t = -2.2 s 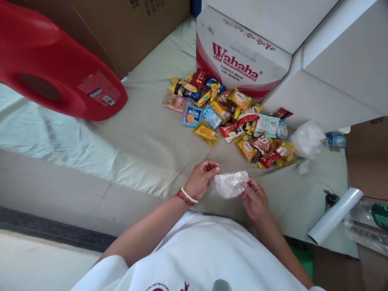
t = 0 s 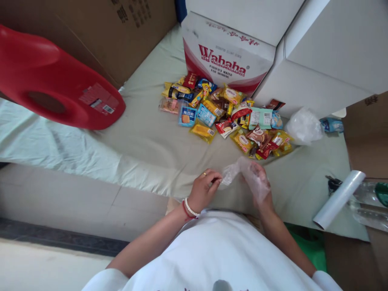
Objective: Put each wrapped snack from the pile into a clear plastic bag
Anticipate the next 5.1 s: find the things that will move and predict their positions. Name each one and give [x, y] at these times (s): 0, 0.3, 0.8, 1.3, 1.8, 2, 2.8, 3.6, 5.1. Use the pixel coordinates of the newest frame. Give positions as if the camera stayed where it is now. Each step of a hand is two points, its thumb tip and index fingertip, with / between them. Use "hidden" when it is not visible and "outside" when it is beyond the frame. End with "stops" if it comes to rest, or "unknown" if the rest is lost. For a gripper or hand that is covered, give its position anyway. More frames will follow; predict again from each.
clear plastic sheet: [246, 172] [228, 174] [223, 166] [223, 167] [216, 164] [212, 168] [220, 177] [220, 169] [223, 175]
yellow wrapped snack: [203, 131] [203, 131] [203, 131] [203, 131] [203, 131] [203, 131] [203, 131] [203, 131] [219, 145]
left hand: [221, 179]/[223, 181] [197, 165]/[203, 164] [201, 159]/[208, 154] [205, 151]/[202, 159] [193, 163]/[188, 157] [197, 165]/[195, 163] [219, 173]/[211, 155] [204, 155]/[205, 160] [207, 170]/[210, 155]

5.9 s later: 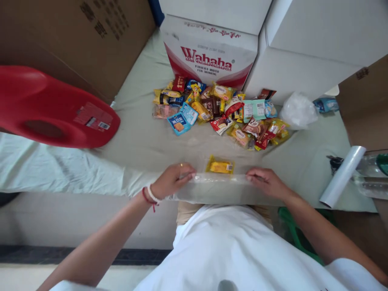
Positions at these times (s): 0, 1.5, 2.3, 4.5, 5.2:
clear plastic sheet: [221, 175] [227, 161] [212, 159] hidden [331, 106]
yellow wrapped snack: [221, 167] [220, 164] [211, 161] [331, 105] [331, 105]
clear plastic sheet: hidden hidden hidden [343, 101] [226, 170]
left hand: [195, 174]/[196, 177] [218, 164]/[224, 163] [214, 169]/[216, 167] [200, 183]/[204, 180] [229, 167]/[224, 167]
right hand: [247, 177]/[246, 181] [223, 173]/[215, 173] [218, 158]/[211, 157] [325, 115]/[324, 116] [234, 167]/[233, 167]

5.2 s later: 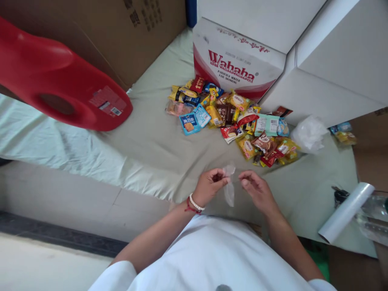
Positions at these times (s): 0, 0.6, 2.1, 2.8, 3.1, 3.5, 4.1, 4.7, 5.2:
clear plastic sheet: [229, 183] [226, 170] [244, 174] [235, 175] [231, 175] [218, 177] [214, 183] stops
left hand: [233, 180]/[227, 179] [201, 160]/[195, 160] [224, 170]/[226, 172] [222, 166]/[221, 170] [213, 158]/[212, 167] [194, 156]/[193, 165] [176, 161]/[178, 170] [177, 172]/[179, 178] [177, 184]/[170, 184]
right hand: [238, 181]/[236, 180] [255, 202]/[256, 199] [232, 175]/[230, 173] [247, 169]/[247, 175] [252, 165]/[247, 165] [256, 167]/[256, 166] [245, 164]/[246, 162] [239, 158]/[234, 164] [224, 143]/[225, 147]

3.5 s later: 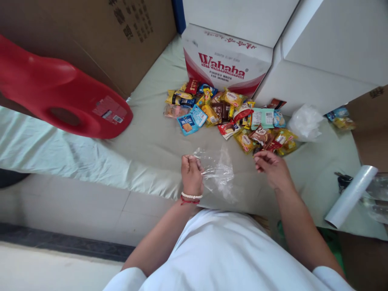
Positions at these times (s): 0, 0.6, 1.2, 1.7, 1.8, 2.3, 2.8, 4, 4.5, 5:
clear plastic sheet: [218, 171] [215, 178] [216, 178] [214, 177] [213, 178] [210, 162] [225, 172] [215, 172] [216, 163] [213, 162]
yellow wrapped snack with white label: [245, 141] [245, 141] [245, 141] [245, 141] [245, 141] [245, 141] [244, 140] [216, 167] stops
left hand: [193, 153]/[194, 162] [177, 159]/[179, 168] [179, 169]/[181, 176] [180, 182]/[174, 182] [184, 184]/[181, 179] [198, 187]/[202, 175] [213, 174]/[215, 159] [184, 202]/[190, 198] [188, 158]/[189, 164] [187, 157]/[187, 160]
right hand: [253, 158]/[255, 158] [243, 156]/[245, 155] [236, 150]/[233, 158] [222, 139]/[223, 143] [217, 139]/[217, 142] [215, 175]/[209, 165] [242, 149]/[246, 143] [242, 192]/[236, 191] [236, 179]/[236, 166] [235, 153]/[226, 148]

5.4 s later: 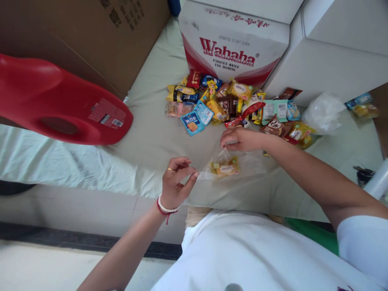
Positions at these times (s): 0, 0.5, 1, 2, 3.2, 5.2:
clear plastic sheet: [229, 164] [231, 161] [230, 161] [213, 158] [206, 160] [359, 112]
yellow wrapped snack with white label: [226, 167] [226, 167] [226, 167] [215, 158] [206, 161] [359, 112]
left hand: [195, 173]/[197, 174] [198, 153]/[198, 157] [195, 157]/[194, 161] [194, 146]/[192, 145] [207, 171]/[211, 165] [208, 182]/[212, 180]
right hand: [225, 149]/[223, 152] [210, 136]/[215, 140] [211, 143]/[208, 144] [217, 154]/[210, 153] [209, 151]/[205, 153] [315, 108]/[317, 104]

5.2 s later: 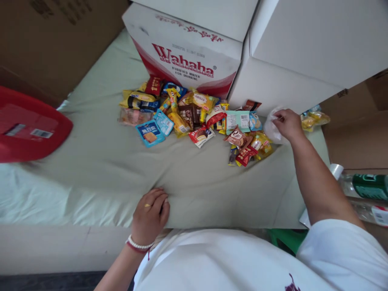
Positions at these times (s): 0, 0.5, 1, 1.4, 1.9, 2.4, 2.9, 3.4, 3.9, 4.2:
clear plastic sheet: [275, 121] [258, 161] [196, 179] [186, 197] [201, 183] [191, 192] [191, 194] [214, 202] [207, 193] [200, 192]
left hand: [167, 200]/[171, 197] [198, 194]/[202, 188] [186, 187]/[189, 188] [177, 196]/[178, 198] [164, 200]/[164, 203] [165, 209]/[169, 223] [175, 223]/[175, 187] [196, 200]/[196, 204] [213, 207]/[208, 207] [202, 196]/[199, 199]
right hand: [275, 120]/[276, 116] [263, 166]/[268, 163] [216, 183]/[219, 182] [207, 196]/[204, 183] [227, 176]/[229, 174] [187, 196]/[182, 196] [188, 198]/[181, 199] [229, 208]/[221, 207] [231, 214]/[223, 213] [231, 205]/[227, 202]

